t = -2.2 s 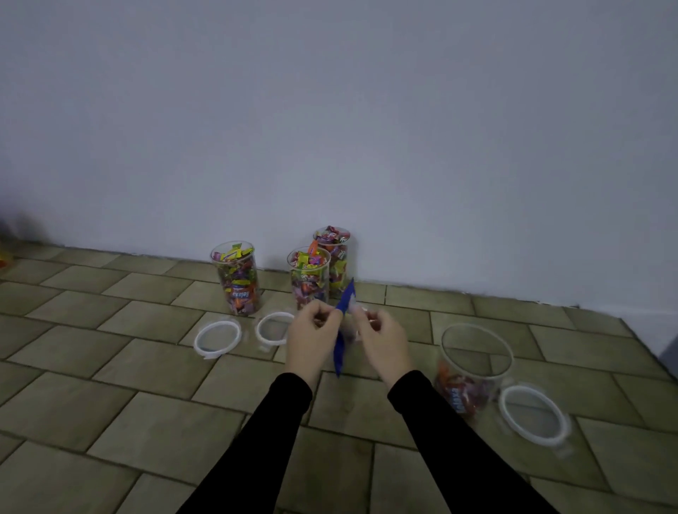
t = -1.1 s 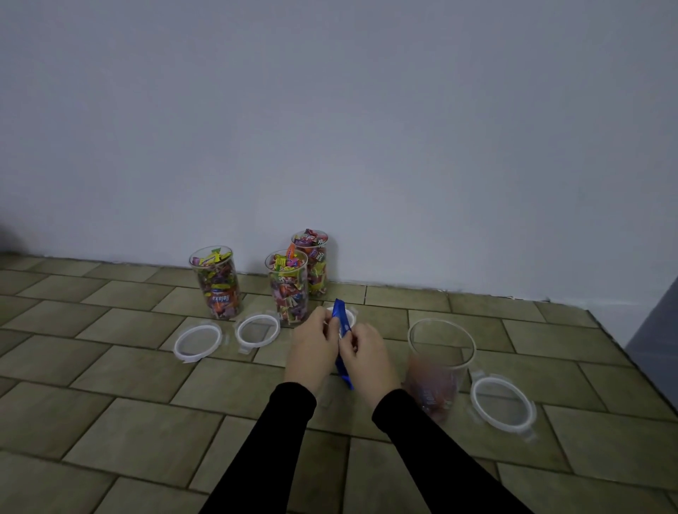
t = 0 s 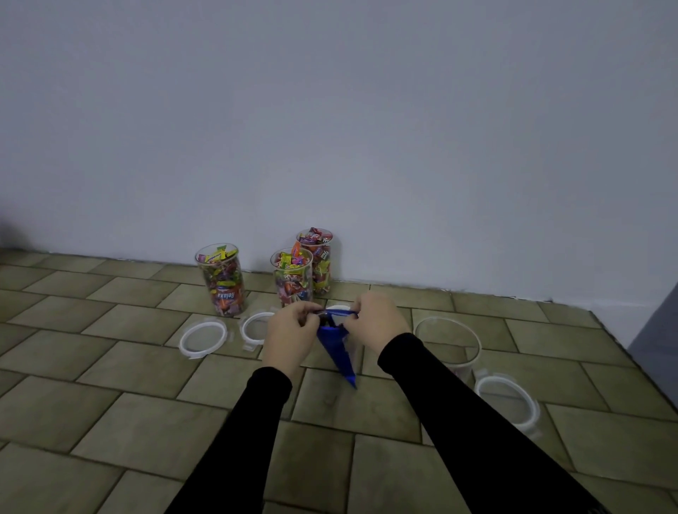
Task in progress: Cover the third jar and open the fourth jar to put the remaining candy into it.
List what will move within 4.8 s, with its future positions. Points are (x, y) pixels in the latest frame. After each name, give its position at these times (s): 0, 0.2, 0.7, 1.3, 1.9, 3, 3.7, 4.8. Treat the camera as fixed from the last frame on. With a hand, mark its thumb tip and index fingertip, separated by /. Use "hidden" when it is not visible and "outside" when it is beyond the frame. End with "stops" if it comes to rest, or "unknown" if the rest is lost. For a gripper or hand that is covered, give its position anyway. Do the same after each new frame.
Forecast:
blue candy pouch: (336, 343) (350, 331) (346, 314) (346, 295) (371, 282) (404, 287) (420, 279) (433, 267)
left hand: (314, 314)/(323, 306) (327, 301)/(327, 294) (347, 346)/(340, 325) (330, 303)/(333, 302) (345, 268)/(345, 263) (398, 261)/(393, 246) (425, 249)/(421, 227) (438, 234)/(419, 251)
right hand: (344, 315)/(350, 316) (350, 303)/(356, 314) (364, 281)/(362, 271) (377, 282)/(365, 261) (417, 285)/(416, 248) (467, 313)/(470, 320) (477, 322)/(478, 326) (502, 266)/(488, 280)

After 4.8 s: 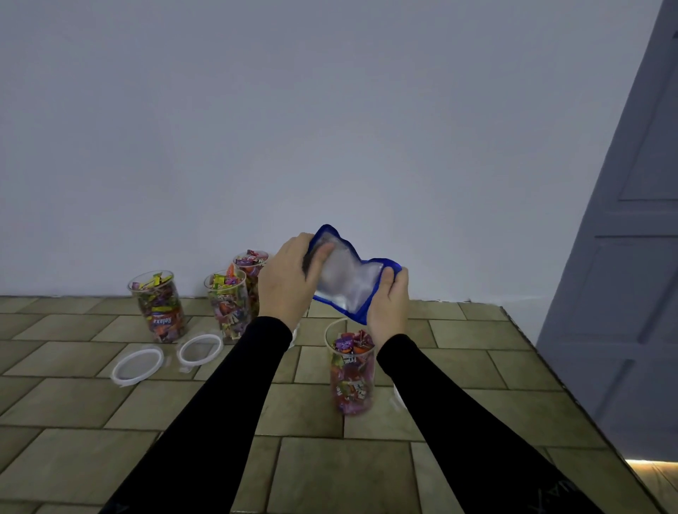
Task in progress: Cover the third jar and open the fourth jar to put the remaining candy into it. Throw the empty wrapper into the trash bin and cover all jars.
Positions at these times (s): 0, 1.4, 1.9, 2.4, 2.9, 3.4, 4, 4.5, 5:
blue candy pouch: (347, 276) outside outside outside outside outside outside outside outside
left hand: (327, 244)/(314, 259) outside outside outside outside outside outside outside outside
right hand: (390, 268)/(380, 281) outside outside outside outside outside outside outside outside

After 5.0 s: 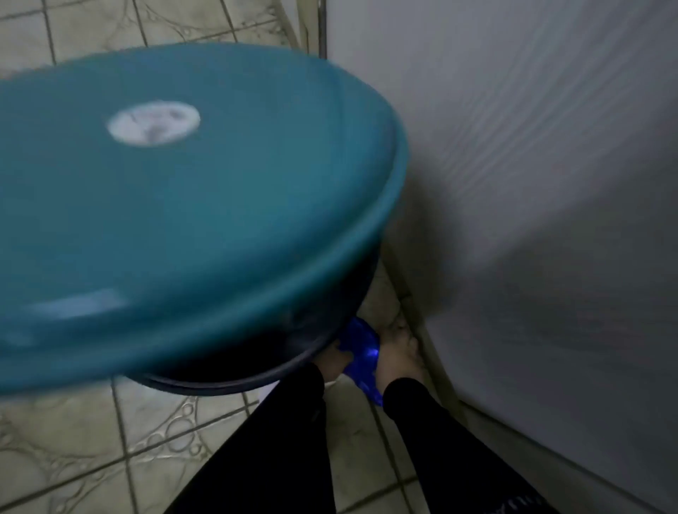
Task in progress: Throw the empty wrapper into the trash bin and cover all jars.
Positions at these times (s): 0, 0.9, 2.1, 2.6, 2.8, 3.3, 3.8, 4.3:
left hand: (346, 351)/(355, 352) (101, 344)/(129, 323) unknown
right hand: (379, 358)/(387, 328) (349, 290)/(370, 189) unknown

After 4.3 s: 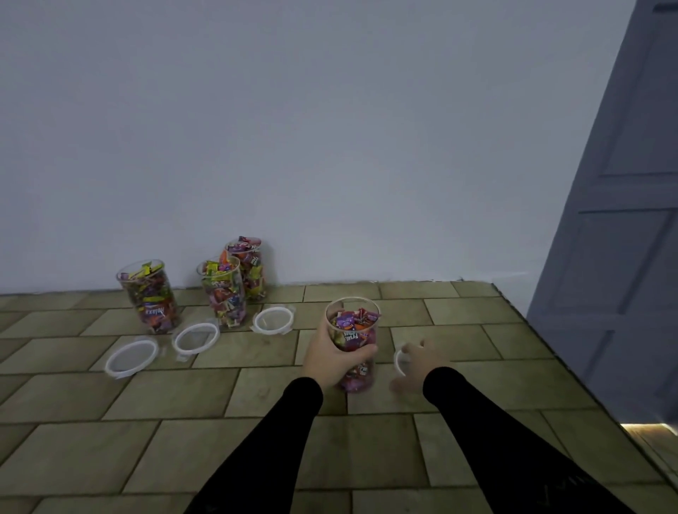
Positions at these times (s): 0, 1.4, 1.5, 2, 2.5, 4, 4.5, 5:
large clear candy jar: (354, 346) (353, 347) (352, 346) (349, 343) (346, 344) (345, 335) (342, 335) (338, 338)
large white-rimmed clip lid: (413, 362) (349, 312) (349, 309) (345, 308) (339, 306) (341, 300) (337, 304) (330, 298)
left hand: (377, 352)/(347, 316) (374, 351)/(360, 332) (376, 350)/(353, 323) (369, 348)/(352, 320) (367, 344)/(351, 315) (365, 343)/(337, 315) (361, 345)/(338, 316) (348, 343)/(338, 334)
right hand: (387, 383)/(401, 347) (351, 272)/(353, 291) (351, 272)/(352, 289) (341, 272)/(349, 288) (317, 320)/(318, 291) (358, 290)/(360, 296) (323, 291)/(321, 296) (309, 310)/(326, 307)

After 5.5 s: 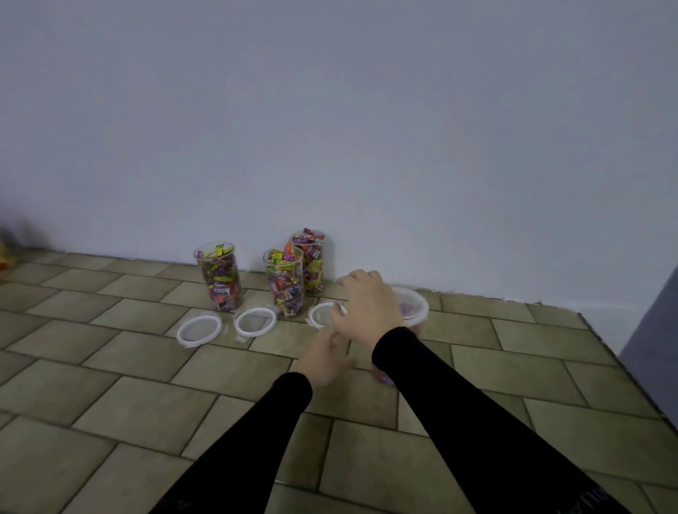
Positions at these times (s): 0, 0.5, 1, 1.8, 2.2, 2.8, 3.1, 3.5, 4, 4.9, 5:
slim clear candy jar: (286, 282) (286, 282) (281, 277) (280, 295) (283, 303) (282, 303) (280, 304) (284, 305) (282, 304) stops
small white-rimmed clip lid: (326, 315) (319, 314) (322, 312) (294, 247) (284, 273) (278, 276) (277, 280) (287, 297) (280, 275) stops
left hand: (357, 356)/(348, 329) (283, 306)/(264, 295) (298, 276)/(270, 260) (296, 299)/(271, 273) (298, 306)/(277, 280) (298, 303)/(278, 281) (297, 304)/(278, 279) (290, 310)/(285, 297) (296, 307)/(278, 285) (295, 308)/(274, 282) (295, 308)/(274, 282)
right hand: (335, 299)/(342, 285) (319, 322)/(320, 321) (318, 320)/(320, 322) (312, 229)/(308, 226) (292, 249)/(288, 263) (272, 249)/(274, 262) (264, 257)/(275, 268) (279, 240)/(280, 252) (277, 251)/(277, 253) (279, 254)/(289, 254) (284, 261)/(297, 258)

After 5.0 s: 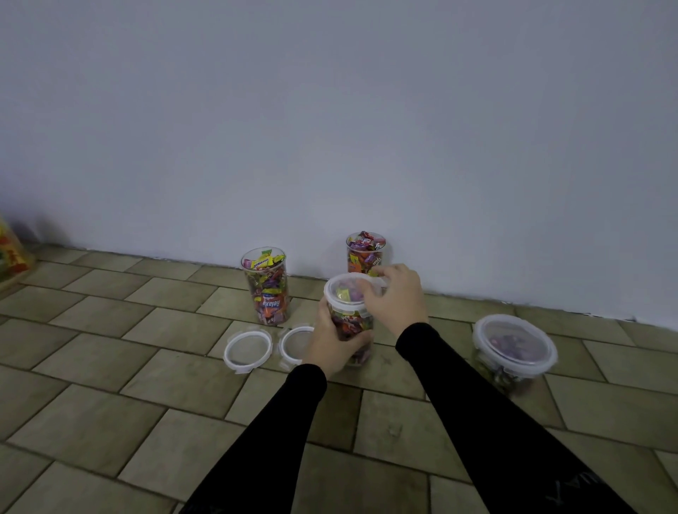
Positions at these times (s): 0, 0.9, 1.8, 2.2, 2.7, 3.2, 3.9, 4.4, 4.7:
slim clear candy jar: (267, 286) (267, 286) (267, 286) (267, 286) (267, 285) (282, 298) (277, 311) stops
small white-rimmed clip lid: (248, 350) (248, 350) (248, 350) (248, 350) (245, 344) (232, 299) (279, 280) stops
left hand: (370, 332)/(340, 298) (373, 337)/(342, 304) (369, 351)/(351, 320) (278, 342)/(275, 334) (257, 352)/(252, 348) (226, 263)/(227, 277) (258, 256)/(266, 267) (295, 269)/(295, 251) (297, 269)/(291, 266)
right hand: (360, 278)/(371, 272) (357, 303)/(369, 278) (334, 282)/(347, 276) (265, 287)/(284, 264) (246, 287)/(277, 263) (257, 295)/(287, 277) (251, 313)/(276, 288) (247, 310)/(272, 278) (251, 313)/(275, 286)

